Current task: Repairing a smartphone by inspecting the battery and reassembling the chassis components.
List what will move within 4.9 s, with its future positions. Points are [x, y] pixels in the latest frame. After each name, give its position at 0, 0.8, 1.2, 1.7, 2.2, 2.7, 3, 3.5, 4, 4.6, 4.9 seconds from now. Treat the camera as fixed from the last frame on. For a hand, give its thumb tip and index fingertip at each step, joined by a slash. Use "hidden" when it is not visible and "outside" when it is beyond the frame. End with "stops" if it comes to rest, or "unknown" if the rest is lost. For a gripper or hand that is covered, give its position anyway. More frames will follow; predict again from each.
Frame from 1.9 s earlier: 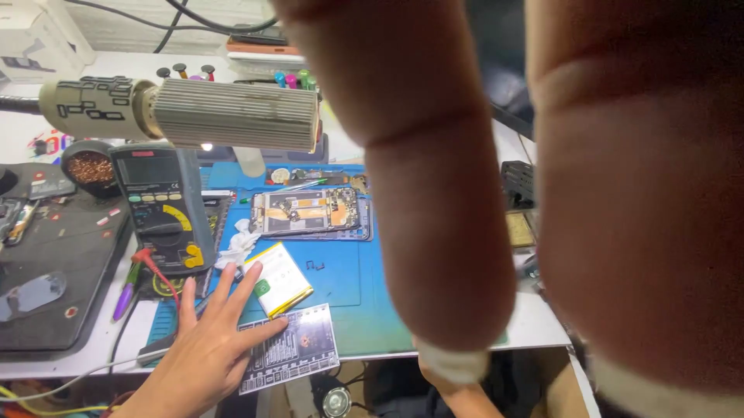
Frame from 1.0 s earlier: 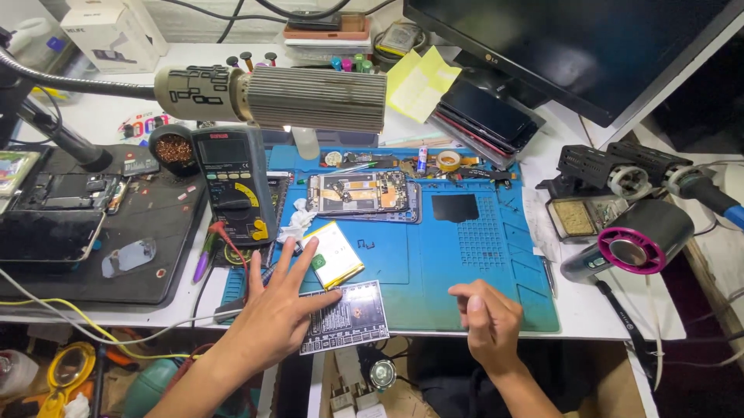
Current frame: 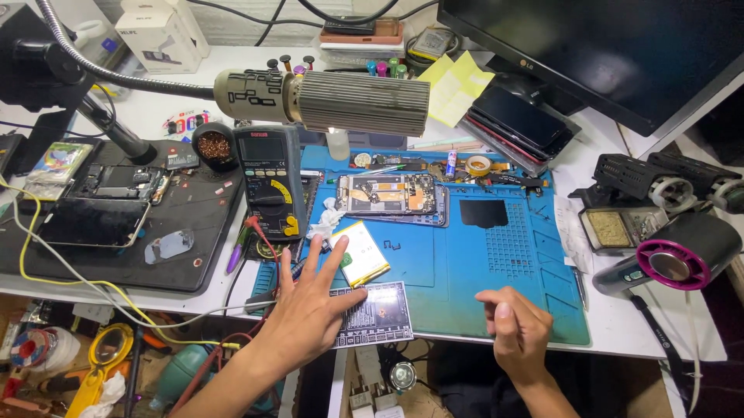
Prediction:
crumpled white tissue: [327, 218] [327, 216] [314, 186] [494, 319] [471, 352] [481, 326] [206, 232] [225, 223] [225, 236] stops
left hand: [338, 313]/[363, 299] [321, 236]/[313, 218] [307, 200]/[298, 203] [476, 335]/[460, 345] [461, 346]/[442, 362] [454, 344]/[452, 338] [213, 260]/[195, 259] [210, 223]/[224, 213] [360, 335]/[356, 301] [367, 324]/[362, 298] [360, 321]/[363, 298]
right hand: [504, 303]/[476, 303] [503, 303]/[476, 302] [504, 301]/[476, 301] [510, 314]/[491, 326] [481, 356]/[465, 345] [519, 342]/[505, 339] [516, 307]/[484, 285] [510, 303]/[479, 288] [507, 305]/[477, 292] [512, 302]/[480, 294] [512, 300]/[481, 295]

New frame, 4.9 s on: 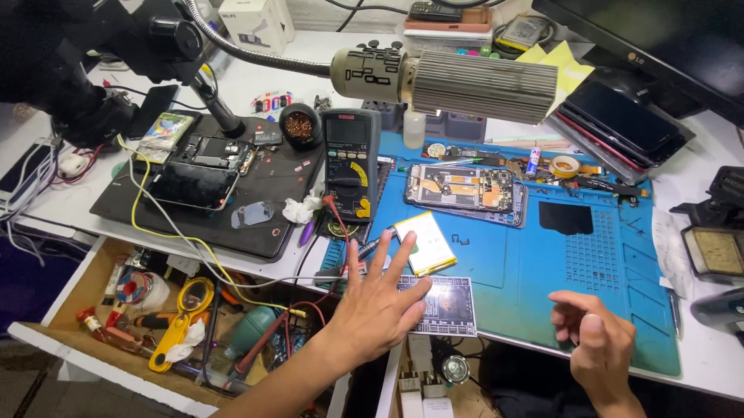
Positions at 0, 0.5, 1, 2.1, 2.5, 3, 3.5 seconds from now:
left hand: [422, 308]/[427, 285] [403, 307]/[429, 284] stops
right hand: [593, 312]/[552, 301] [587, 311]/[549, 301] [593, 315]/[546, 306] [597, 321]/[543, 313] stops

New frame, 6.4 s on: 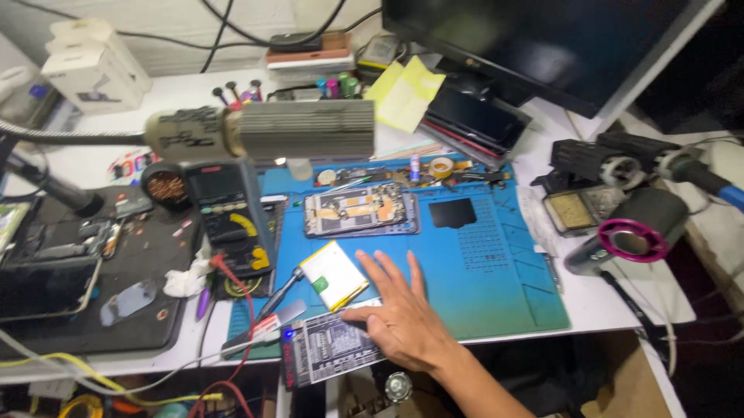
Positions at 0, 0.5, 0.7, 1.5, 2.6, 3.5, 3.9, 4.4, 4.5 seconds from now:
black smartphone with white label: [479, 115] [479, 115] [487, 122] [484, 112] [508, 327] [486, 320] [434, 293] [466, 310] [463, 301]
right hand: [366, 313]/[336, 314] [383, 308]/[362, 284] [382, 307]/[369, 294] [371, 312]/[370, 294] [505, 259]/[455, 250] [531, 280]/[490, 239] [553, 297]/[437, 293] [509, 296]/[421, 327] [505, 290]/[429, 288]

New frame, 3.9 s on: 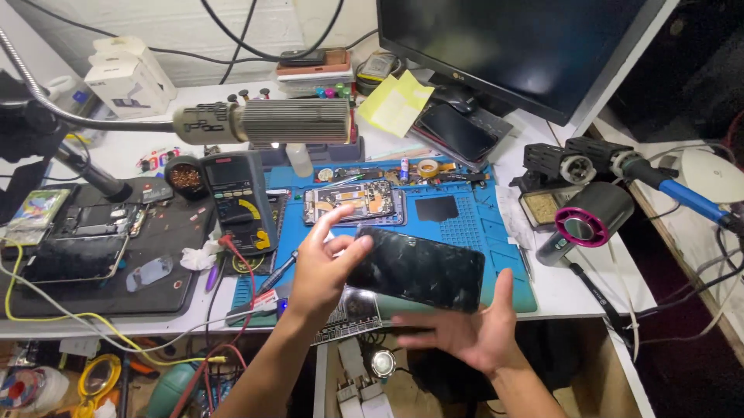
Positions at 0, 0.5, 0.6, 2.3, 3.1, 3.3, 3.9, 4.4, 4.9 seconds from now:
black smartphone with white label: [415, 269] [442, 287] [443, 282] [460, 289] [443, 286] [439, 288] [444, 286] [448, 295] [478, 315]
left hand: [374, 246]/[363, 213] [413, 237]/[398, 203] [416, 279]/[407, 247] [501, 368]/[513, 360] [408, 293]/[412, 269] [415, 274]/[414, 259] [420, 267]/[414, 279] [429, 274]/[423, 281] [441, 282]/[442, 296]
right hand: [514, 272]/[418, 270] [478, 273]/[403, 300] [477, 271]/[414, 270] [452, 278]/[410, 264] [438, 286]/[437, 265] [432, 287]/[433, 271] [436, 285]/[437, 269] [454, 287]/[428, 278] [485, 300]/[459, 282]

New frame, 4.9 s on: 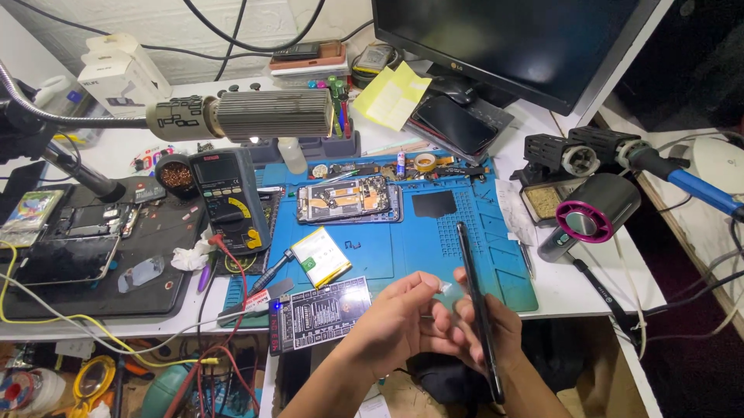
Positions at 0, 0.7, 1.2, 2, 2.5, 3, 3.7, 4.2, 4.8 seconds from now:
black smartphone with white label: [480, 311] [465, 309] [456, 309] [452, 303] [458, 310] [465, 312] [456, 325] [461, 323] [472, 325]
left hand: [437, 279]/[439, 294] [438, 299]/[433, 308] [422, 299]/[420, 311] [408, 286]/[406, 302] [408, 302]/[408, 306] [408, 316]/[414, 291] [425, 317]/[433, 314] [432, 322]/[430, 325] [433, 293]/[426, 301]
right hand: [487, 295]/[459, 276] [476, 291]/[444, 278] [463, 290]/[435, 289] [458, 288]/[433, 282] [464, 290]/[433, 295] [472, 293]/[438, 284] [455, 299]/[449, 336] [460, 297]/[429, 307] [440, 298]/[417, 358]

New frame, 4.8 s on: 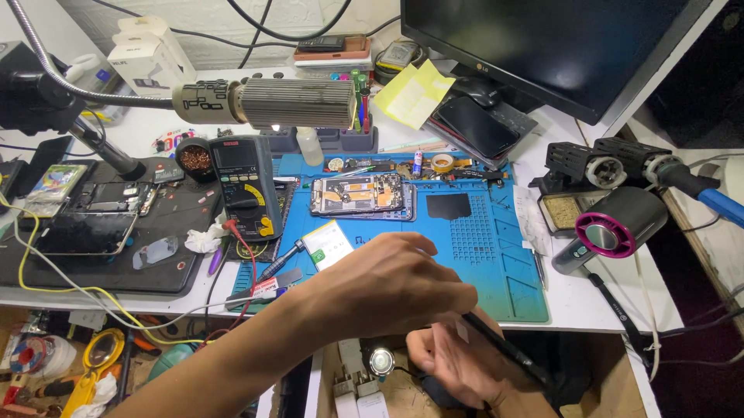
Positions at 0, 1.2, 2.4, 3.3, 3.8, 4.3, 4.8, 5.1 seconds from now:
black smartphone with white label: [486, 332] [464, 297] [475, 304] [459, 293] stops
left hand: [449, 296]/[443, 303] [436, 278]/[436, 284] [442, 290]/[449, 295] [428, 274]/[426, 276] [426, 293]/[429, 295] [423, 306]/[421, 303] [420, 319]/[440, 293] [424, 296]/[421, 295]
right hand: [454, 302]/[426, 360] [458, 285]/[534, 256] [465, 277]/[547, 252] [450, 291]/[532, 244] stops

